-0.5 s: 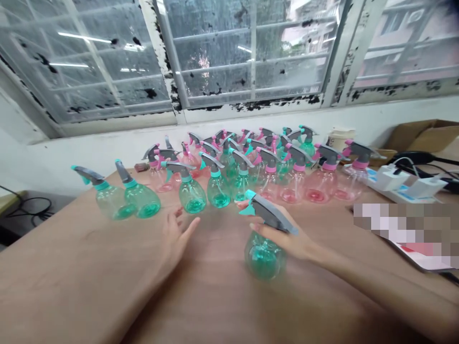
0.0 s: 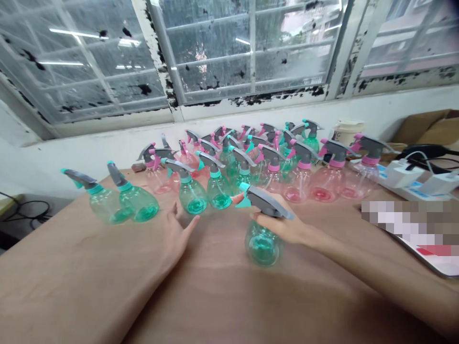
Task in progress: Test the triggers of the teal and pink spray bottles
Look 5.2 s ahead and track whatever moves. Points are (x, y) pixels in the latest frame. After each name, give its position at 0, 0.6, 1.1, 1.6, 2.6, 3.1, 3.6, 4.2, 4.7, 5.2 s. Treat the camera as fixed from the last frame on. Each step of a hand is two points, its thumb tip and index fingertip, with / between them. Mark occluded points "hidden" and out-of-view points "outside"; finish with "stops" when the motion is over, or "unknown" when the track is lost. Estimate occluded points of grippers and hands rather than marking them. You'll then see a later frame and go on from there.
teal spray bottle with grey head: (264, 232) (265, 229) (265, 230) (266, 228) (264, 228) (264, 229) (265, 229) (265, 229) (264, 229) (250, 237)
left hand: (194, 216)/(176, 204) (244, 243)/(247, 225) (246, 244)/(248, 226) (247, 244)/(248, 227) (247, 247)/(248, 228) (247, 247)/(248, 227) (247, 247)/(248, 227) (247, 247)/(248, 227) (247, 247)/(248, 227) (254, 265)/(243, 223)
right hand: (256, 219)/(236, 205) (246, 210)/(248, 211) (254, 215)/(240, 203) (256, 212)/(253, 210) (248, 209)/(251, 212) (248, 211)/(240, 199) (248, 210)/(250, 212) (249, 212)/(244, 204) (248, 213)/(244, 205) (232, 219)/(227, 206)

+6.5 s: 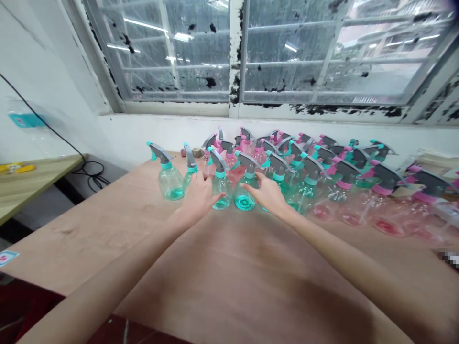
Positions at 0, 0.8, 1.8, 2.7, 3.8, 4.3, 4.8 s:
teal spray bottle with grey head: (246, 186) (287, 243) (375, 255) (353, 237) stops
left hand: (224, 192)/(215, 179) (289, 273)/(277, 225) (309, 247)/(306, 236) (298, 243)/(299, 229) stops
right hand: (242, 184)/(252, 174) (281, 249)/(292, 228) (366, 226)/(355, 217) (344, 212)/(333, 205) (347, 217)/(335, 210) unknown

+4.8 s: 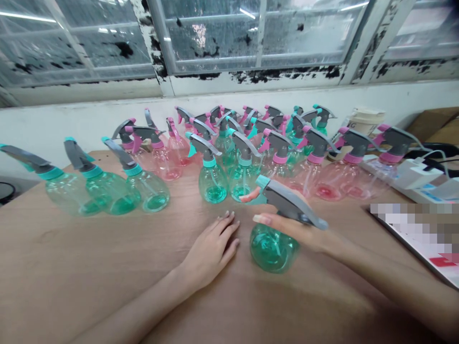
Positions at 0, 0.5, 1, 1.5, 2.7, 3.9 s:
teal spray bottle with grey head: (273, 233) (274, 234) (275, 237) (275, 235) (272, 238) (180, 201)
left hand: (238, 240)/(241, 225) (237, 240)/(241, 226) (237, 241)/(240, 225) (238, 240)/(240, 224) (240, 242)/(241, 226) (161, 283)/(173, 258)
right hand: (253, 219)/(249, 204) (255, 221)/(246, 201) (256, 215)/(256, 216) (258, 217)/(250, 203) (251, 241)/(246, 201) (166, 209)/(178, 185)

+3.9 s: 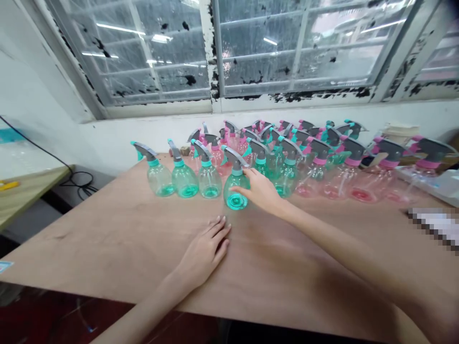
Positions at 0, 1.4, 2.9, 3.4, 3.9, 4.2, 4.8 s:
teal spray bottle with grey head: (236, 185) (232, 172) stops
teal spray bottle with grey head: (260, 165) (257, 173) (360, 221) (334, 207) (331, 201) (335, 204) (331, 206)
left hand: (227, 241)/(231, 227) (226, 239)/(231, 225) (312, 256)/(307, 219) (294, 228)/(300, 220) stops
right hand: (231, 187)/(237, 172) (252, 172)/(263, 161) (341, 206)/(331, 201) (314, 192)/(304, 186) (314, 188)/(305, 180) (320, 187)/(315, 189) (316, 192)/(304, 181)

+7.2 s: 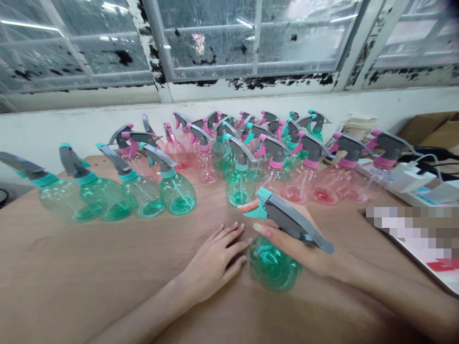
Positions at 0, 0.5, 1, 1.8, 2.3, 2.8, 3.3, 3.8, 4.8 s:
teal spray bottle with grey head: (276, 249) (278, 251) (278, 253) (218, 203) (209, 186) stops
teal spray bottle with grey head: (240, 180) (240, 180) (240, 180) (240, 180) (240, 180) (240, 180) (237, 178) (250, 234) (286, 258)
left hand: (243, 259)/(254, 244) (243, 258)/(253, 243) (240, 262)/(248, 244) (219, 276)/(227, 272) (218, 269)/(225, 260) (217, 268)/(226, 256) (212, 259)/(221, 251) (224, 273)/(223, 241) (276, 303)/(268, 235)
right hand: (256, 230)/(247, 213) (256, 234)/(249, 220) (270, 265)/(270, 195) (205, 214)/(222, 189) (196, 190)/(207, 172) (234, 184)/(242, 185) (227, 182)/(248, 168) (240, 254)/(259, 221) (276, 240)/(256, 223)

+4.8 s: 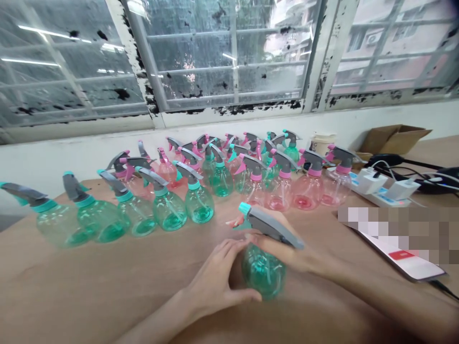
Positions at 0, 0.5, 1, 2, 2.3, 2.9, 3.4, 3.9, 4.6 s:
teal spray bottle with grey head: (264, 258) (257, 238) (261, 230) (257, 230) (258, 230) (257, 229) (259, 232) (259, 232) (260, 237)
left hand: (261, 305)/(252, 241) (238, 270)/(238, 239) (237, 265)/(238, 241) stops
right hand: (250, 241)/(232, 227) (249, 228)/(241, 222) (253, 214)/(255, 220) (251, 218)/(245, 213) (251, 217)/(251, 218) (250, 219)/(242, 206) (249, 219)/(244, 216) (251, 219)/(240, 202) (250, 224)/(252, 226)

